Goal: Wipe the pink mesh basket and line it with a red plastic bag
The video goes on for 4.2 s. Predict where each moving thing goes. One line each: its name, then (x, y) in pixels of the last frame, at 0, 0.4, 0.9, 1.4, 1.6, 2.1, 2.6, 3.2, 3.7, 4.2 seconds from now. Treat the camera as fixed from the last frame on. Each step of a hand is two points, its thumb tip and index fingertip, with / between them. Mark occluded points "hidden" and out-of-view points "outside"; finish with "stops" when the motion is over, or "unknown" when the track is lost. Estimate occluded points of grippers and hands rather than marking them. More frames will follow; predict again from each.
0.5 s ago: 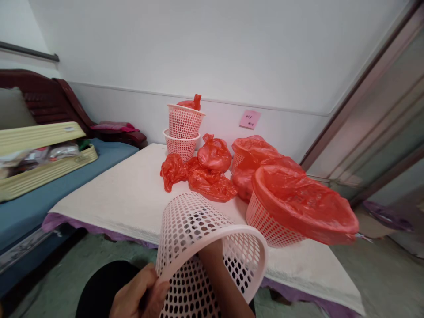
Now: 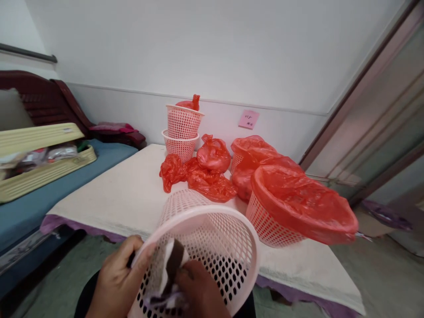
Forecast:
pink mesh basket: (197, 254) (197, 253) (200, 247) (210, 244) (212, 249) (208, 256) (207, 245) (211, 236) (209, 257) (207, 254)
brown and white striped cloth: (166, 274) (159, 282) (167, 269) (180, 262) (195, 251) (188, 240) (178, 278) (184, 259) (193, 239) (180, 243)
left hand: (150, 246)/(143, 263) (153, 227)/(143, 243) (161, 226)/(153, 238) (162, 255)/(161, 268) (165, 262)/(163, 274) (162, 258)/(159, 271) (164, 227)/(157, 241) (172, 238)/(164, 247) (168, 255)/(163, 270) (165, 248)/(160, 262)
right hand: (183, 291)/(175, 279) (171, 299)/(175, 286) (173, 300)/(167, 271) (185, 283)/(177, 270) (210, 266)/(200, 254) (197, 239)/(195, 234) (183, 303)/(179, 296) (176, 296)/(173, 257) (198, 243)/(196, 234) (184, 251)/(178, 239)

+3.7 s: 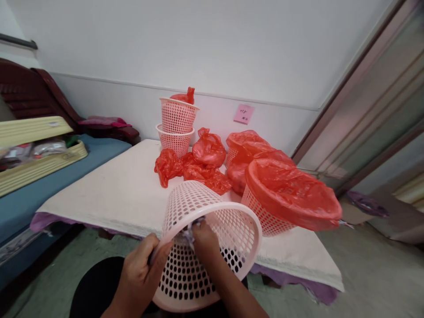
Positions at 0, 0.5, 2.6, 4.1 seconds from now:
pink mesh basket: (204, 246) (203, 244) (207, 253) (197, 243)
brown and white striped cloth: (189, 231) (177, 235) (176, 250) (174, 274)
left hand: (164, 246)/(159, 260) (161, 239)/(156, 253) (164, 258)/(157, 274) (153, 214)/(142, 230)
right hand: (194, 234)/(192, 226) (180, 243)/(174, 232) (181, 217)/(178, 209) (182, 302)/(174, 275)

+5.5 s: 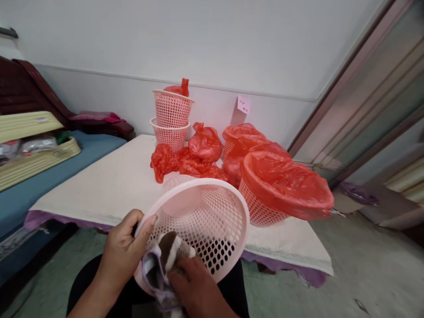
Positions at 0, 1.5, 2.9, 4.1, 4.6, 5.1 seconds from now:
pink mesh basket: (193, 231) (200, 242) (188, 240) (159, 215) (159, 206) (159, 205)
brown and white striped cloth: (166, 268) (200, 223) (227, 241) (208, 215) (198, 222) (190, 227)
left hand: (153, 219)/(144, 233) (156, 242)/(150, 257) (147, 220)/(144, 225) (172, 262)/(178, 252) (157, 238)/(160, 220) (163, 228)/(165, 215)
right hand: (176, 286)/(170, 273) (203, 222)/(193, 218) (247, 241)/(240, 227) (207, 237)/(199, 222) unknown

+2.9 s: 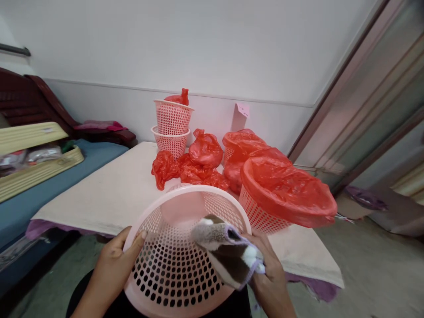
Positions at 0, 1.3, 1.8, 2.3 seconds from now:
pink mesh basket: (187, 250) (158, 225) (158, 215) (158, 214)
brown and white striped cloth: (227, 250) (207, 224) (198, 230) (189, 236)
left hand: (146, 229)/(143, 234) (171, 274)/(176, 262) (155, 248)/(159, 229) (162, 237)/(164, 223)
right hand: (247, 251)/(239, 235) (206, 246)/(198, 231) unknown

